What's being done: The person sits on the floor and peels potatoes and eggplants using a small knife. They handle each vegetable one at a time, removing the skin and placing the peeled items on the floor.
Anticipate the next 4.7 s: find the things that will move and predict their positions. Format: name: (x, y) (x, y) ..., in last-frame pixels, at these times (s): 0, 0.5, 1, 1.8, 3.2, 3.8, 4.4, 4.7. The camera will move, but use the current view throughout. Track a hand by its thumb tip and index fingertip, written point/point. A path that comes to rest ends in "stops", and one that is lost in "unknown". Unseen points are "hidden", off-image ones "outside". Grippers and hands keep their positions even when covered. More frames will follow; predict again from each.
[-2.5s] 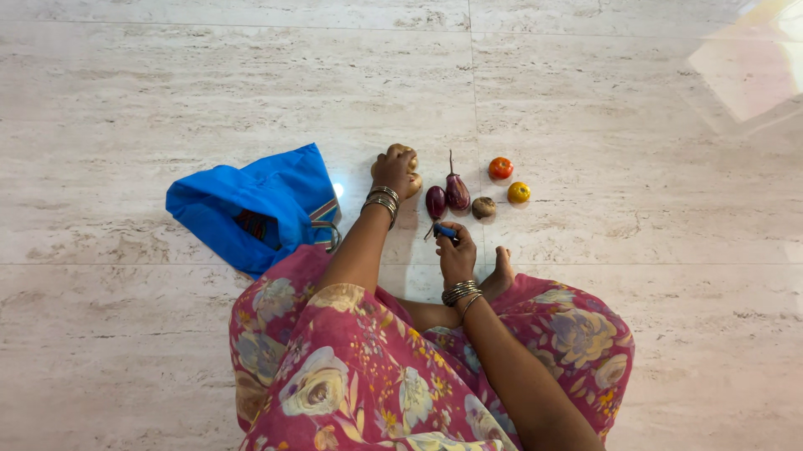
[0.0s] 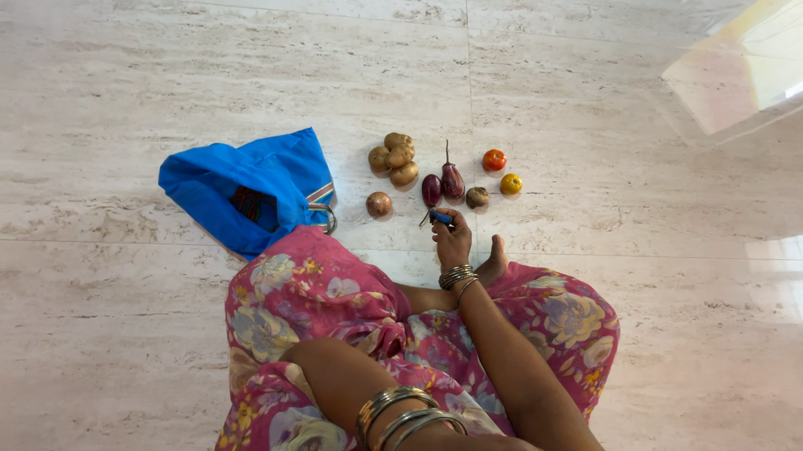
blue-handled peeler: (442, 218) (444, 218) (439, 220) (435, 221) (436, 212) (415, 226) (432, 222) (436, 222)
blue cloth bag: (246, 194) (246, 194) (251, 192) (268, 190) (260, 189) stops
purple eggplant: hidden hidden hidden hidden (378, 186) (408, 232) (417, 234) (419, 235)
right hand: (436, 222)/(436, 213) (437, 220)/(438, 213) (435, 222)/(435, 215) (431, 224)/(431, 215) (431, 220)/(435, 208) (422, 236)/(417, 215) (437, 230)/(431, 214) (442, 228)/(435, 216)

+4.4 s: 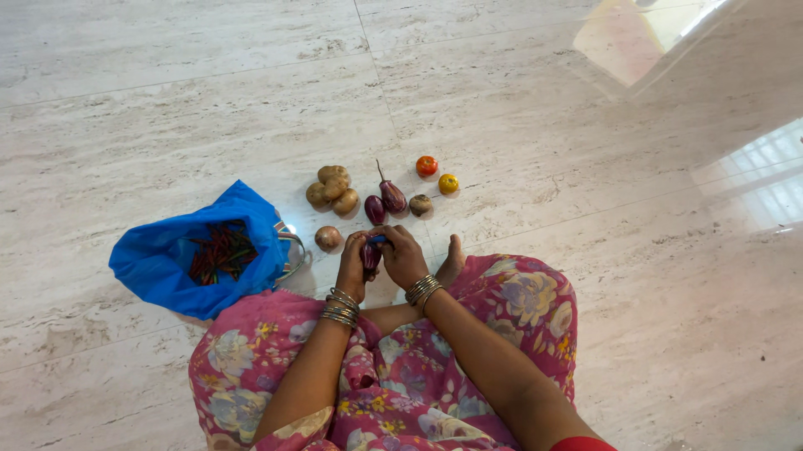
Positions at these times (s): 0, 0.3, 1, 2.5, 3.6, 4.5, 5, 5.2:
blue-handled peeler: (378, 239) (382, 239) (377, 241) (365, 266) (361, 270) (364, 264) (375, 250) (382, 245)
left hand: (360, 237)/(369, 235) (364, 239)/(372, 236) (353, 237)/(363, 234) (350, 241)/(361, 240) (343, 238)/(355, 240) (344, 239)/(359, 244) (351, 239)/(364, 241) (363, 243)/(371, 245)
right hand: (385, 246)/(374, 232) (390, 243)/(380, 232) (379, 249)/(374, 232) (378, 263)/(361, 256) (375, 267)/(356, 259) (378, 263)/(362, 256) (379, 256)/(372, 245) (380, 250)/(376, 241)

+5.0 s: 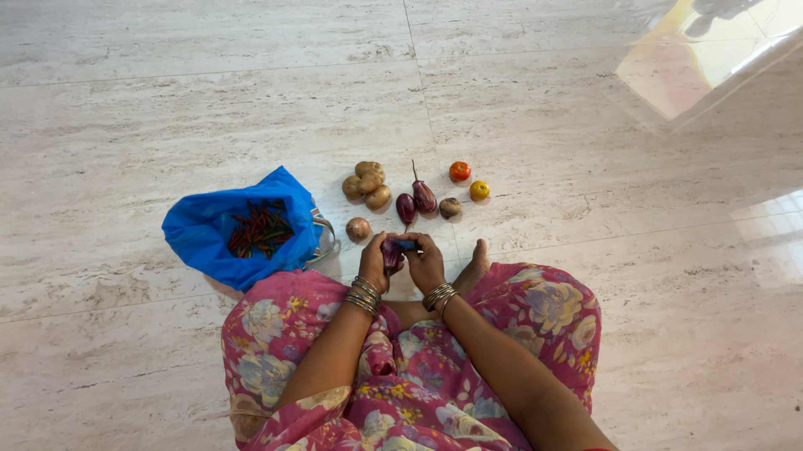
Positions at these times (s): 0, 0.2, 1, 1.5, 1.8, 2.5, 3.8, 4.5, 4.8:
blue-handled peeler: (404, 244) (411, 241) (410, 241) (386, 265) (393, 254) (386, 266) stops
left hand: (382, 233)/(394, 236) (393, 238)/(400, 241) (388, 237)/(393, 239) (364, 233)/(374, 233) (374, 232)/(380, 232) (365, 233)/(375, 234) (378, 230)/(381, 235) (367, 232)/(378, 236) (372, 230)/(376, 232)
right hand: (407, 251)/(402, 239) (409, 246)/(406, 236) (407, 247)/(404, 235) (400, 266)/(384, 257) (398, 260)/(391, 249) (397, 267)/(383, 257) stops

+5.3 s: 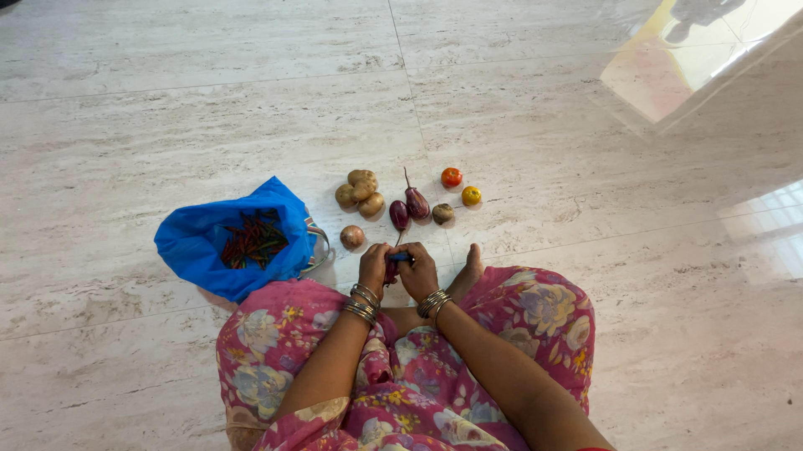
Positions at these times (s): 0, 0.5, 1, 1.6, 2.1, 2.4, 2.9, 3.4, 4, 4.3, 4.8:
blue-handled peeler: (399, 257) (384, 275) (408, 255) (386, 268) (407, 250) (392, 264) (400, 257) (387, 272) (397, 258) (410, 251) (376, 270)
purple eggplant: (390, 266) (376, 259) (394, 268) (377, 260) (397, 270) (382, 260) (386, 263) (379, 259) (387, 262) (396, 267) (374, 257)
left hand: (385, 246)/(391, 250) (369, 240)/(371, 241) (389, 248)/(394, 251) (372, 240)/(372, 244) (395, 250)/(400, 253) (373, 243)/(379, 245) (381, 242)/(383, 245) (372, 241)/(375, 244) (382, 245)/(387, 245) (393, 250)/(399, 250) (362, 243)/(369, 242)
right hand: (402, 260)/(397, 251) (388, 276)/(379, 269) (406, 258)/(400, 251) (388, 271)/(380, 262) (408, 255)/(404, 247) (393, 266)/(388, 258) (399, 261)/(394, 253) (391, 273)/(385, 265) (398, 261)/(394, 254) (408, 255)/(403, 248) (381, 278)/(372, 255)

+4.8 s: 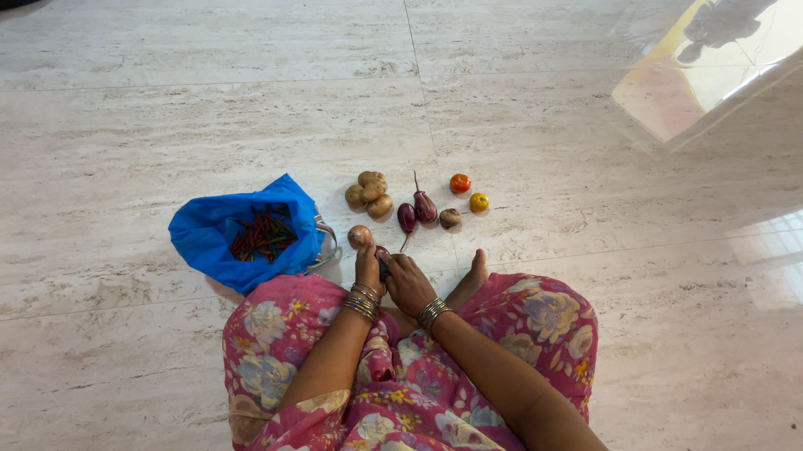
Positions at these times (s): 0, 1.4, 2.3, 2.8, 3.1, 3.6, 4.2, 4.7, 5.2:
blue-handled peeler: (384, 269) (412, 246) (403, 252) (396, 261) (390, 269) (403, 255) (401, 258) (390, 266) (390, 262)
purple eggplant: (381, 258) (399, 265) (392, 265) (392, 261) (386, 259) (391, 265) (386, 261) stops
left hand: (370, 243)/(377, 243) (391, 247)/(401, 249) (390, 242)/(393, 244) (383, 238)/(389, 247) (381, 238)/(382, 244) (383, 243)/(391, 249) (374, 244)/(388, 244) (377, 241)/(381, 246) (376, 242)/(380, 244)
right hand: (389, 278)/(381, 254) (409, 250)/(407, 243) (408, 259)/(402, 247) (408, 264)/(396, 254) (403, 268)/(391, 260) (408, 260)/(403, 250) (401, 263)/(398, 253) (401, 269)/(391, 259) (397, 267)/(392, 256)

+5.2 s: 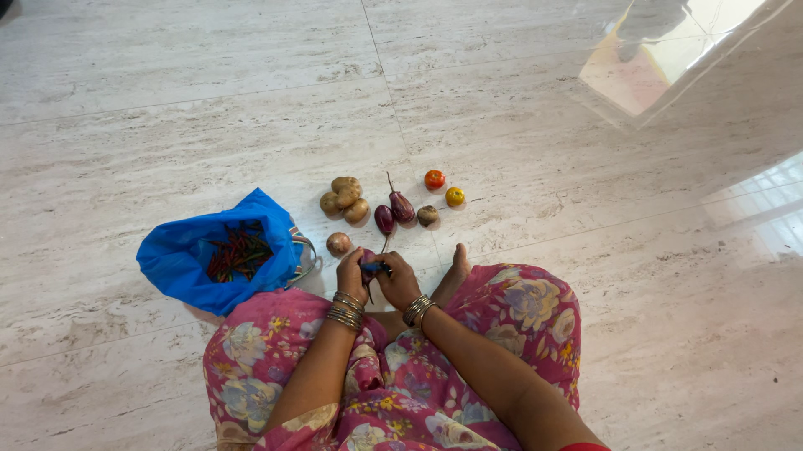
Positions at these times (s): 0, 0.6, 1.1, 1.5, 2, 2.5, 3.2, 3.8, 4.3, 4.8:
blue-handled peeler: (371, 267) (373, 268) (372, 272) (378, 263) (367, 280) (386, 256) (378, 263) (367, 283) (391, 256) (369, 280)
left hand: (357, 248)/(361, 248) (360, 251)/(368, 250) (358, 250)/(363, 250) (365, 252)/(374, 254) (347, 249)/(354, 251) (364, 252)/(375, 252) (365, 251)/(370, 253) (348, 250)/(351, 250) (373, 253)/(378, 254) (352, 248)/(354, 248)
right hand: (379, 271)/(373, 261) (387, 270)/(373, 261) (382, 274)/(371, 265) (388, 267)/(378, 257) (379, 280)/(365, 272) (387, 263)/(382, 253) (382, 267)/(379, 257) (375, 286)/(365, 275) (389, 262)/(387, 253) (371, 285)/(367, 273)

